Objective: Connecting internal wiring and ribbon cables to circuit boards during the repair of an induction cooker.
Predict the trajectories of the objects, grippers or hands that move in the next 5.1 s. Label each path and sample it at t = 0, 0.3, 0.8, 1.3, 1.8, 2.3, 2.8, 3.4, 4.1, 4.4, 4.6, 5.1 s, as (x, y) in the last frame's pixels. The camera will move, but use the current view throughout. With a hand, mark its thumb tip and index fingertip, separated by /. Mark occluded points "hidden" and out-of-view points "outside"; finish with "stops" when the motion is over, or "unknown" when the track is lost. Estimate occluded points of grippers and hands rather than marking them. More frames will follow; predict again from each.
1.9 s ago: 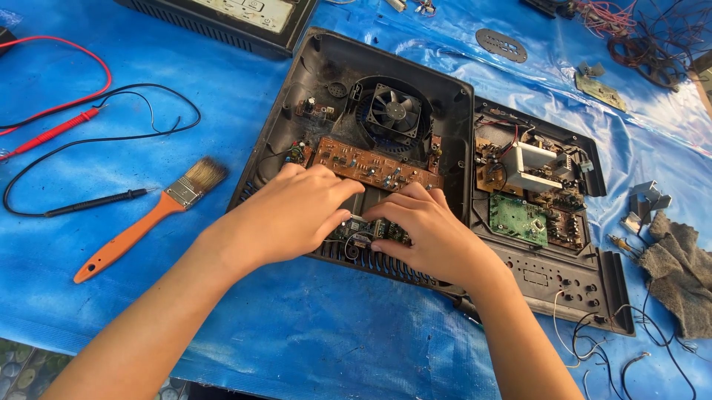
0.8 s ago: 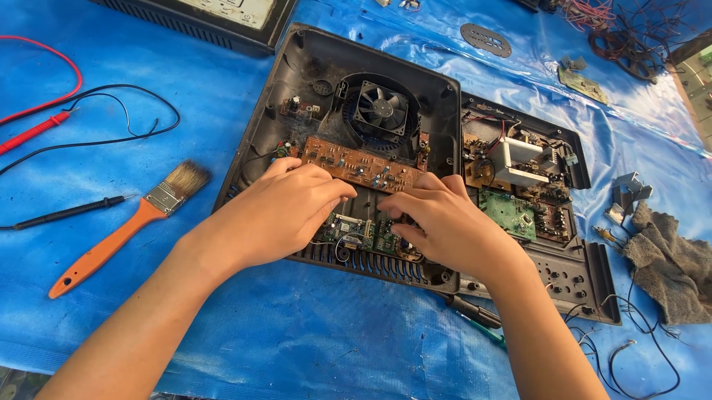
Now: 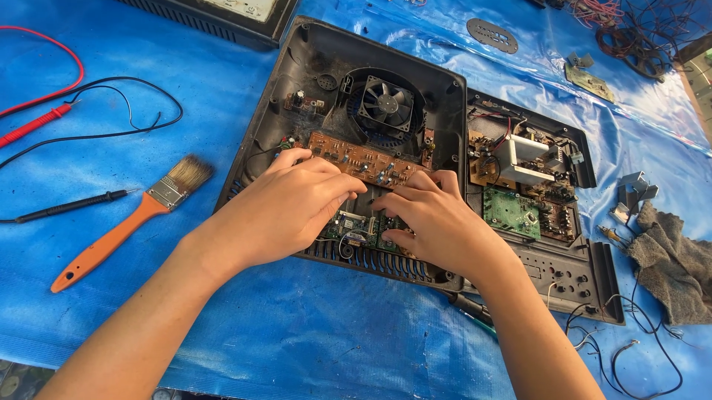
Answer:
left hand: (343, 201)/(362, 190) (341, 203)/(362, 192) (335, 218)/(366, 204) (340, 218)/(363, 209) (341, 218)/(365, 207) (342, 218)/(366, 208) (341, 217)/(366, 209) (332, 188)/(358, 176) (310, 188)/(326, 165) (314, 194)/(329, 176) (314, 196)/(323, 182) (298, 233)/(310, 221)
right hand: (384, 241)/(378, 211) (382, 237)/(379, 210) (382, 240)/(379, 212) (382, 239)/(377, 213) (384, 241)/(375, 212) (381, 240)/(377, 213) (382, 239)/(376, 212) (381, 223)/(379, 197) (367, 228)/(347, 191) (391, 238)/(375, 198) (399, 239)/(389, 198) (404, 234)/(405, 199)

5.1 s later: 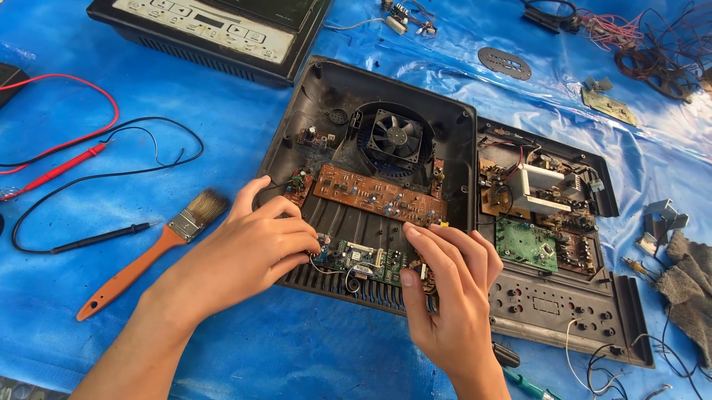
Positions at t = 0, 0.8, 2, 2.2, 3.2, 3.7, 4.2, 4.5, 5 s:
left hand: (306, 264)/(318, 252) (309, 262)/(310, 260) (314, 262)/(325, 225) (300, 254)/(322, 225) (308, 255)/(322, 227) (302, 242)/(322, 227) (293, 238)/(321, 223) (301, 242)/(324, 226) (307, 242)/(327, 220)
right hand: (408, 270)/(409, 235) (409, 269)/(417, 236) (412, 272)/(425, 240) (413, 272)/(426, 240) (419, 268)/(422, 237) (422, 267)/(422, 235) (425, 269)/(425, 236) (426, 269)/(427, 237) (415, 272)/(418, 241)

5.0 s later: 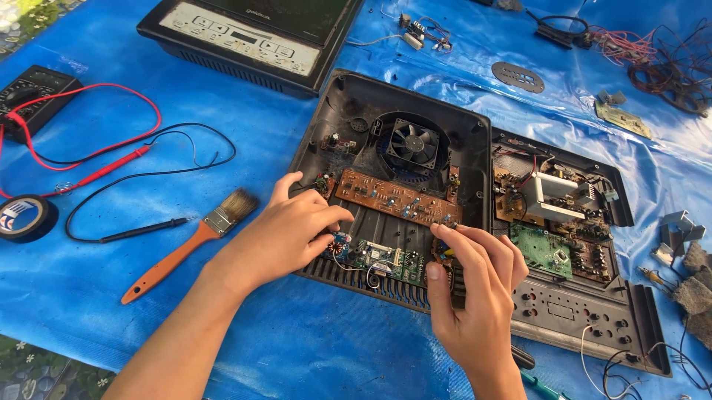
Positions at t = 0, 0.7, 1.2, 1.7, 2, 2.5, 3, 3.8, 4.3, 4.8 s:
left hand: (331, 238)/(350, 219) (338, 248)/(349, 221) (341, 247)/(351, 221) (341, 247)/(350, 226) (340, 243)/(350, 223) (340, 250)/(351, 226) (341, 246)/(351, 223) (320, 224)/(346, 216) (318, 226)/(330, 222) (319, 225)/(327, 226)
right hand: (435, 264)/(438, 235) (435, 263)/(440, 234) (430, 265)/(437, 235) (431, 265)/(439, 235) (430, 264)/(438, 235) (429, 264)/(437, 234) (411, 272)/(421, 240) stops

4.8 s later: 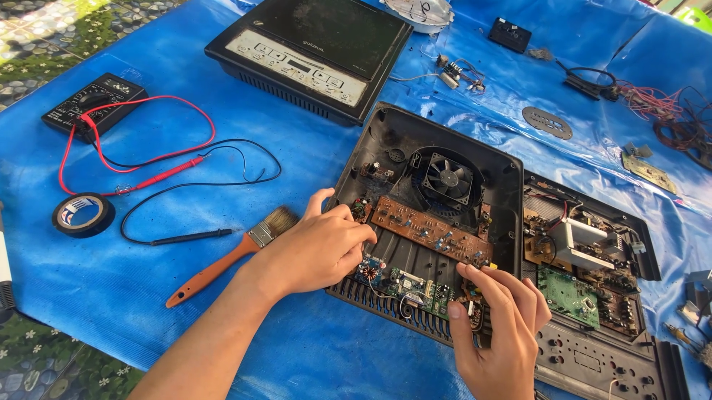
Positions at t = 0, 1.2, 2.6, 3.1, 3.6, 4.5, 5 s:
left hand: (363, 247)/(368, 248) (372, 250)/(382, 247) (374, 252)/(386, 252) (376, 254)/(386, 254) (377, 267)/(383, 251) (367, 275)/(382, 256) (368, 273)/(385, 254)

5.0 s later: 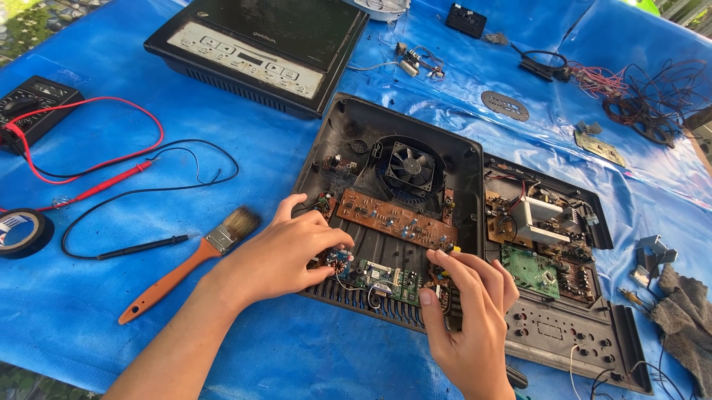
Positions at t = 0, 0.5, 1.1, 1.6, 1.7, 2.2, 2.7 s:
left hand: (335, 268)/(350, 248) (336, 265)/(352, 235) (331, 271)/(353, 240) (332, 274)/(354, 242) (332, 272)/(356, 241) (318, 275)/(348, 234) (319, 271)/(346, 242)
right hand: (427, 290)/(434, 259) (428, 289)/(437, 258) (427, 290)/(436, 258) (425, 290)/(436, 259) (425, 289)/(436, 258) (378, 397)/(359, 379) outside

